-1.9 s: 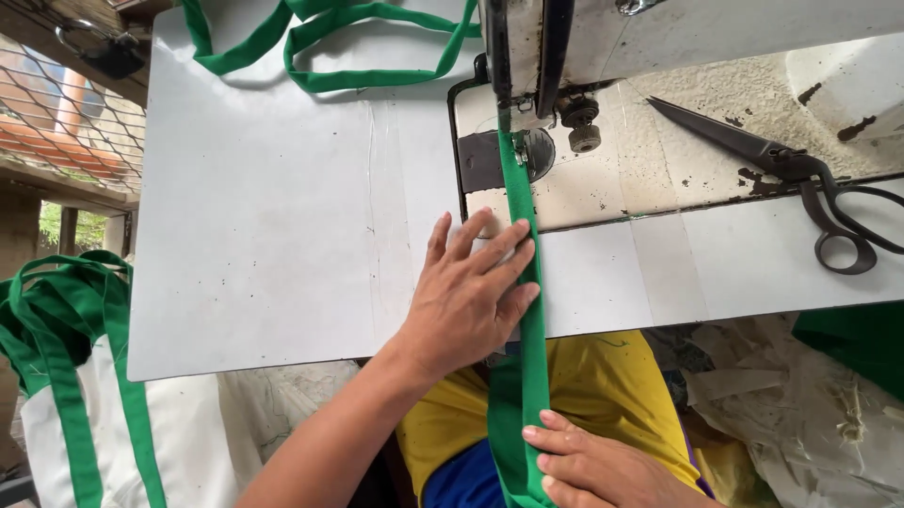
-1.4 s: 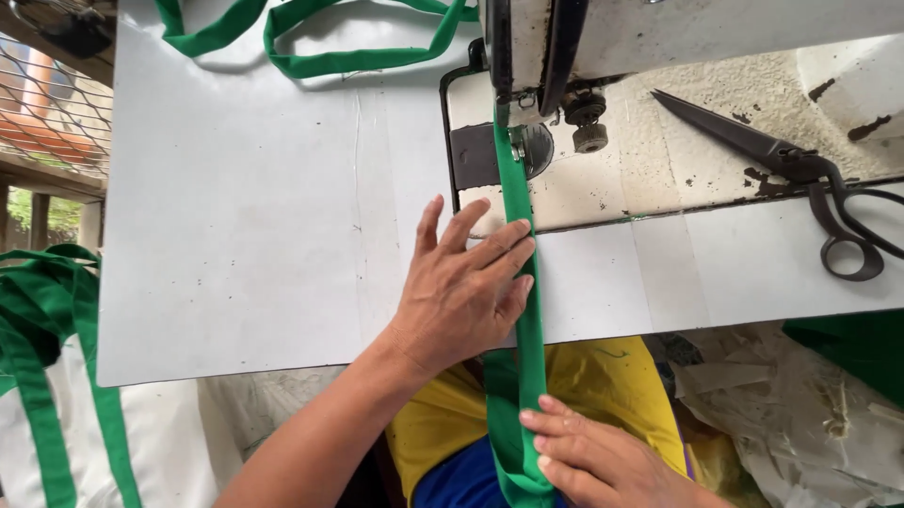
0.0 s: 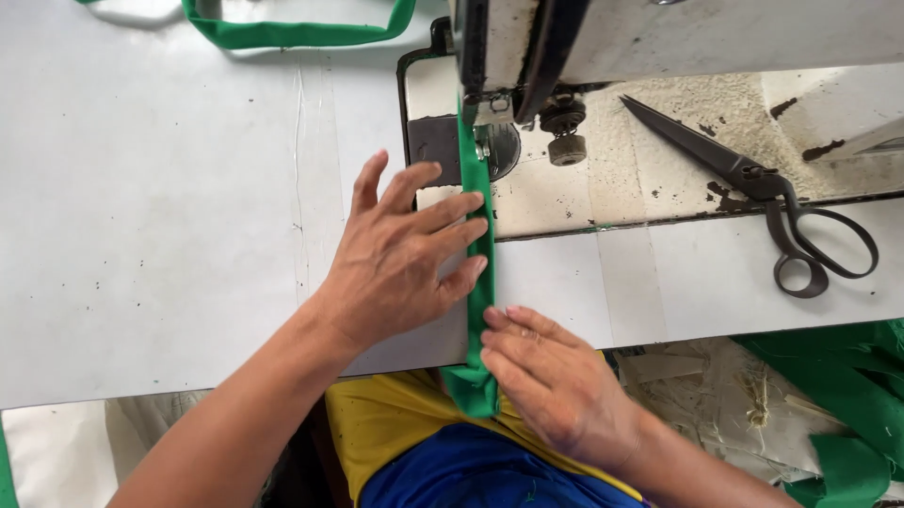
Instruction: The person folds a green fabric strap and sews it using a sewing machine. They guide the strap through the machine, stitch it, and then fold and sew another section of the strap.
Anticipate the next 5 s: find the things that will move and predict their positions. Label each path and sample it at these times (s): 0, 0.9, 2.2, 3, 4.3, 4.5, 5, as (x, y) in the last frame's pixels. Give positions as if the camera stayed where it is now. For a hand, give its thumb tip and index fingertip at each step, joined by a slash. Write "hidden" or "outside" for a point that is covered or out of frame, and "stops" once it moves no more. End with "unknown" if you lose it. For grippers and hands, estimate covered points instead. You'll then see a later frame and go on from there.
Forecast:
green fabric strap: (480, 275) (479, 250) (471, 225) (507, 315) (504, 360) (506, 361) (501, 369)
left hand: (481, 256)/(480, 230) (484, 273)/(466, 261) (462, 173)/(456, 169) (428, 449)/(458, 408) (458, 499)/(479, 504) outside outside
right hand: (497, 367)/(482, 352) (509, 323)/(481, 307) (489, 184)/(483, 180) outside (529, 503)/outside (525, 501)/outside outside

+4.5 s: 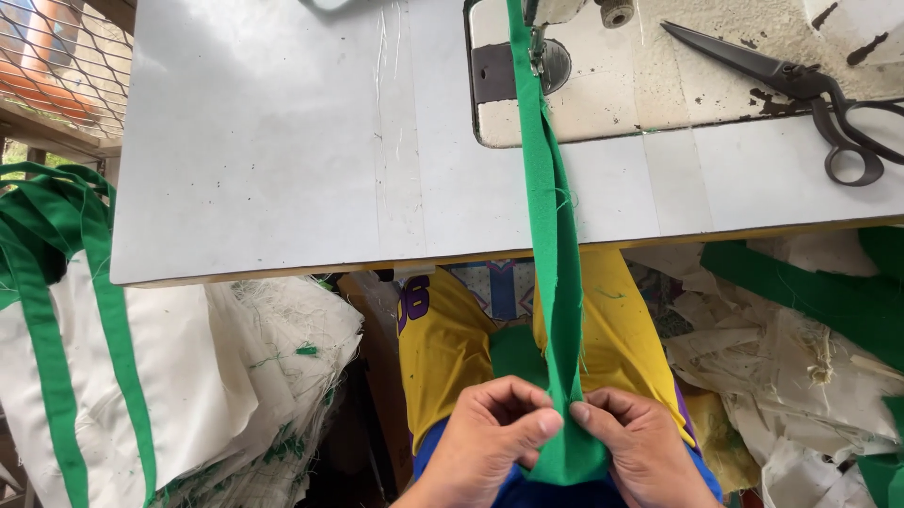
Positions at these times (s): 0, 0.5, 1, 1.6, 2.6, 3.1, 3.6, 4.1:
green fabric strap: (557, 268) (552, 266) (541, 254) (542, 262) (523, 265) (545, 240) (552, 250) (552, 254)
left hand: (561, 416)/(549, 414) (576, 423)/(547, 431) (551, 428)/(545, 446) (541, 434)/(545, 443) (515, 424)/(517, 428) (530, 262)/(539, 249) (575, 210)/(527, 229) (580, 222)/(587, 208)
right hand: (573, 409)/(573, 418) (582, 424)/(588, 424) (570, 421)/(574, 431) (571, 433)/(569, 439) (561, 452)/(549, 422) (560, 424)/(544, 409) (557, 412)/(548, 388) (560, 421)/(544, 407)

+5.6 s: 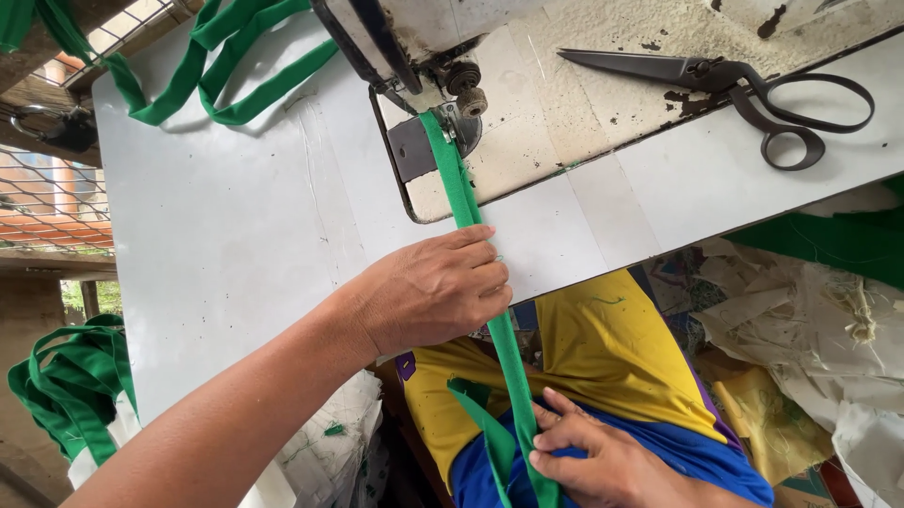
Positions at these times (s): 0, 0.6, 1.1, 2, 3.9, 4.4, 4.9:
green fabric strap: (501, 325) (509, 339) (519, 346) (485, 267) (491, 279) (493, 276) (491, 271)
left hand: (499, 273)/(474, 298) (503, 285)/(473, 316) (516, 323)/(503, 328) (545, 360)/(516, 377) (471, 200)/(463, 207) (486, 256)/(466, 213) (482, 249)/(462, 204)
right hand: (549, 476)/(527, 445) (567, 504)/(543, 462) (579, 488)/(564, 455) (556, 474)/(539, 467) (552, 501)/(533, 463) unknown

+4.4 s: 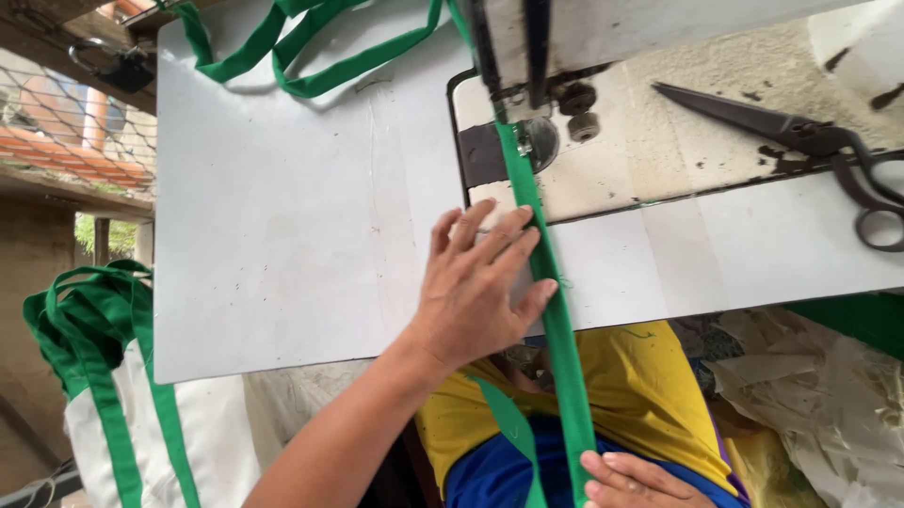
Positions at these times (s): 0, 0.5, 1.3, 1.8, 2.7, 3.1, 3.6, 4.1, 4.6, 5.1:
green fabric strap: (554, 303) (547, 296) (541, 282) (538, 288) (535, 260) (538, 266) (528, 244) (524, 216) (528, 215) (528, 243)
left hand: (551, 282)/(535, 234) (545, 273)/(530, 223) (537, 268)/(528, 220) (536, 279)/(522, 234) (532, 251)/(521, 213) (544, 286)/(531, 246) (533, 271)/(527, 246) (527, 192)/(521, 162) (511, 146)/(506, 111) (494, 212)/(476, 219)

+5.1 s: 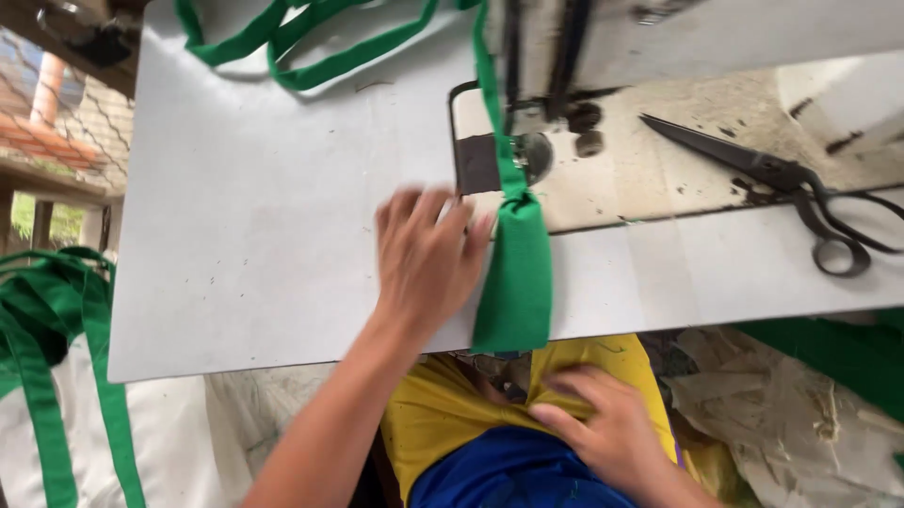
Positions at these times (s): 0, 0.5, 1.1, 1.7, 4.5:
green fabric strap: (518, 247) (523, 330) (548, 373) (549, 360) (527, 295)
left hand: (488, 214)/(470, 220) (545, 486)/(535, 419) outside outside (494, 336)/(505, 328)
right hand: (534, 410)/(546, 387) (527, 452)/(525, 454) (600, 506)/(564, 490) outside (586, 478)/(584, 429)

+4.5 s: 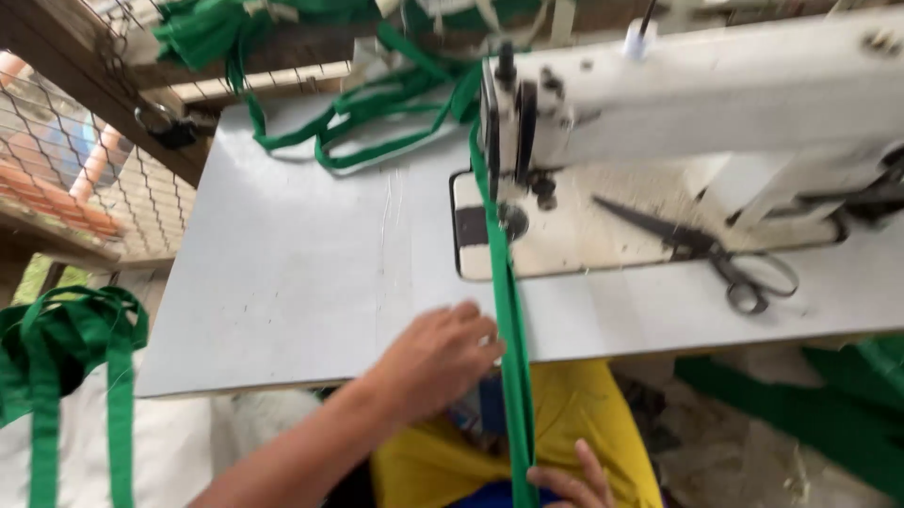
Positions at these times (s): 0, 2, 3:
green fabric strap: (511, 332) (519, 346) (520, 366)
left hand: (484, 355)/(493, 349) (522, 366)/(514, 375) (555, 457)/(543, 455)
right hand: (567, 507)/(564, 460) outside outside

